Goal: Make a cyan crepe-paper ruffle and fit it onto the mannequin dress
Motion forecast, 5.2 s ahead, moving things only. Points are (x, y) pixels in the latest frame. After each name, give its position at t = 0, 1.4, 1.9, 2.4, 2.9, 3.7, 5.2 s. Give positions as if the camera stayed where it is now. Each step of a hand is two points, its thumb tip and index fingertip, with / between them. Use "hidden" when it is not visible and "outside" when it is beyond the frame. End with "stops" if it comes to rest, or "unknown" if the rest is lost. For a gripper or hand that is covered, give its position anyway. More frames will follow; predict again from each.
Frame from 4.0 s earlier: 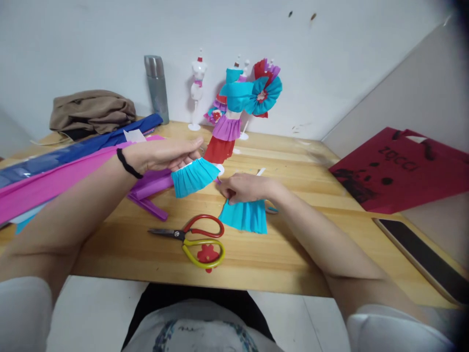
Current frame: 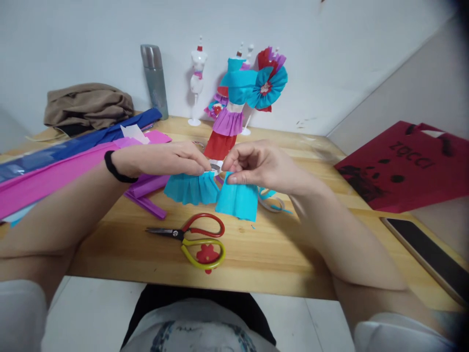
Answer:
pleated cyan crepe-paper ruffle with white tape: (192, 188) (196, 192) (197, 192) (201, 192) (207, 188) (199, 186) (194, 183)
right hand: (220, 183)/(229, 176) (224, 185)/(224, 182) (223, 181)/(225, 173) (222, 180)/(225, 170) (226, 173)/(228, 169) (219, 173)/(223, 170) (218, 169)/(220, 172)

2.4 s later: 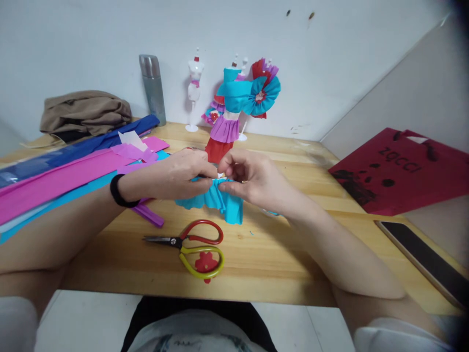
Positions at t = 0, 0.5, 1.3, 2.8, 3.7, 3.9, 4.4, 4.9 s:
pleated cyan crepe-paper ruffle with white tape: (199, 198) (205, 195) (197, 193) (192, 190) (197, 191) stops
cyan crepe-paper piece: (232, 204) (232, 203) (230, 201) (234, 200) (237, 198) (236, 196) (234, 195) (232, 196)
right hand: (220, 187)/(222, 177) (224, 180)/(225, 175) (217, 180)/(221, 177) (215, 176)/(218, 180) (210, 171)/(230, 173) (210, 171)/(233, 174) (214, 173)/(230, 175) (217, 175)/(223, 180)

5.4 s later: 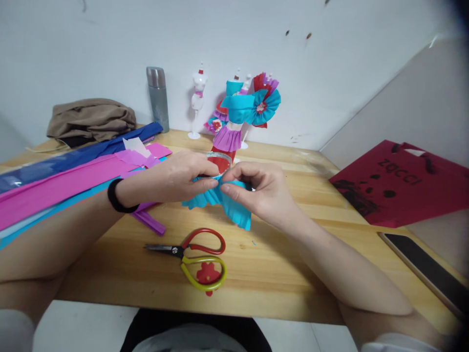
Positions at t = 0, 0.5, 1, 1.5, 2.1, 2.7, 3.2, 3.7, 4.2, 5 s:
pleated cyan crepe-paper ruffle with white tape: (202, 198) (203, 198) (203, 199) (202, 200) (203, 198) (202, 198) (205, 197) (203, 198) (198, 200) (196, 208)
cyan crepe-paper piece: (236, 206) (237, 204) (237, 202) (236, 202) (235, 202) (235, 205) (237, 204) (241, 202) (238, 208) (227, 202)
left hand: (215, 181)/(205, 191) (215, 182)/(206, 191) (215, 184)/(205, 192) (213, 186)/(204, 195) (213, 182)/(203, 191) (212, 179)/(202, 189) (212, 178)/(203, 190) (213, 184)/(211, 193) (220, 187)/(207, 195) (205, 179)/(198, 189)
right hand: (219, 187)/(224, 191) (221, 183)/(230, 185) (220, 180)/(237, 183) (217, 180)/(238, 186) (224, 183)/(232, 188) (222, 183)/(222, 190) (220, 178)/(232, 181) (220, 181)/(233, 166) (214, 189)/(227, 184) (217, 183)/(217, 169)

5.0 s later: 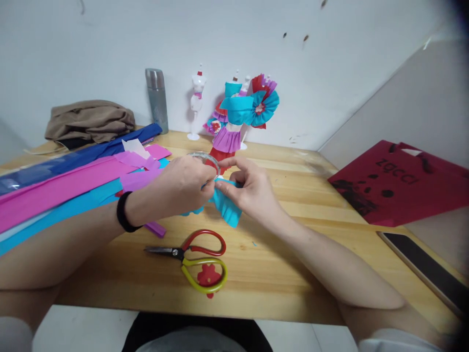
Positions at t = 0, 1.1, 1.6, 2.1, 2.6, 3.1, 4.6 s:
pleated cyan crepe-paper ruffle with white tape: (196, 209) (199, 199) (201, 200) (202, 199) (202, 200) (201, 201) (192, 199)
cyan crepe-paper piece: (227, 203) (237, 206) (237, 207) (239, 205) (241, 204) (240, 204) (230, 207)
left hand: (205, 181)/(198, 190) (211, 175)/(196, 185) (211, 175)/(199, 187) (213, 175)/(202, 188) (213, 176)/(204, 190) (212, 176)/(201, 189) (212, 186)/(202, 195)
right hand: (217, 184)/(217, 170) (220, 182)/(220, 185) (220, 183)/(222, 184) (221, 178)/(229, 179) (220, 177)/(234, 180) (222, 177)/(231, 181) (213, 188)/(219, 183)

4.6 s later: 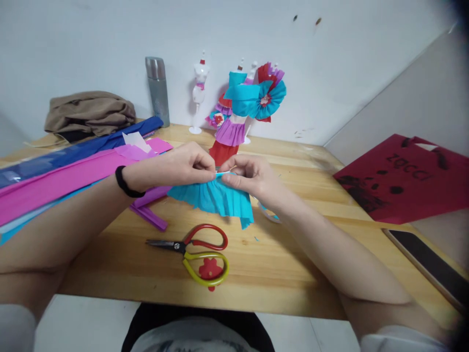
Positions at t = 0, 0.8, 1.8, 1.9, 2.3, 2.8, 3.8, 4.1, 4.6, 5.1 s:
pleated cyan crepe-paper ruffle with white tape: (193, 193) (196, 194) (197, 195) (197, 195) (199, 195) (198, 194) (198, 198) (197, 189) (187, 184) (199, 189)
cyan crepe-paper piece: (233, 201) (235, 196) (244, 201) (245, 201) (245, 200) (244, 205) (241, 201) (240, 192) (219, 171) (229, 183)
left hand: (214, 180)/(204, 189) (208, 169)/(192, 180) (212, 172)/(193, 179) (212, 172)/(193, 180) (213, 173)/(195, 181) (212, 171)/(194, 179) (212, 179)/(200, 189) (217, 173)/(203, 182) (211, 159)/(199, 166) (223, 168)/(214, 179)
right hand: (215, 182)/(222, 177) (219, 174)/(225, 166) (219, 179)/(225, 181) (219, 179)/(225, 182) (219, 175)/(231, 177) (218, 179)/(222, 182) (217, 177)/(234, 181) (221, 166)/(240, 178) (223, 198)/(213, 172) (229, 174)/(217, 161)

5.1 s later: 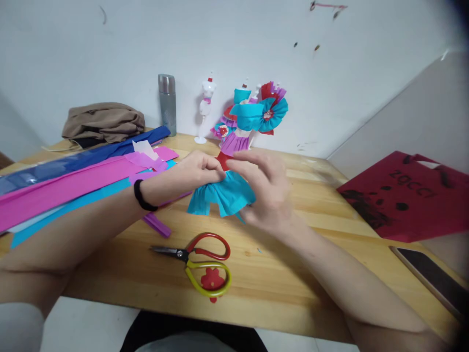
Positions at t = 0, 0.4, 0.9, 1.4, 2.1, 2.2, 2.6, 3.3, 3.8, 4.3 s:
pleated cyan crepe-paper ruffle with white tape: (205, 198) (210, 201) (208, 195) (210, 196) (210, 197) (210, 198) (203, 212) (198, 209) (191, 195) (197, 199)
cyan crepe-paper piece: (234, 193) (237, 191) (228, 176) (231, 178) (237, 196) (236, 197) (230, 216) (222, 213) (217, 196) (229, 199)
left hand: (229, 179)/(220, 188) (229, 179)/(221, 190) (228, 174)/(213, 183) (228, 175)/(217, 185) (227, 179)/(218, 189) (227, 180)/(217, 190) (222, 196)/(215, 204) (225, 192)/(208, 198) (211, 173)/(203, 182) (213, 175)/(204, 185)
right hand: (235, 185)/(224, 172) (231, 189)/(226, 191) (211, 208)/(216, 196) (223, 196)/(216, 199) (263, 161)/(256, 162) (264, 154)/(256, 158) (231, 189)/(232, 200) (222, 188)/(232, 199) (244, 156)/(226, 165) (233, 180)/(234, 183)

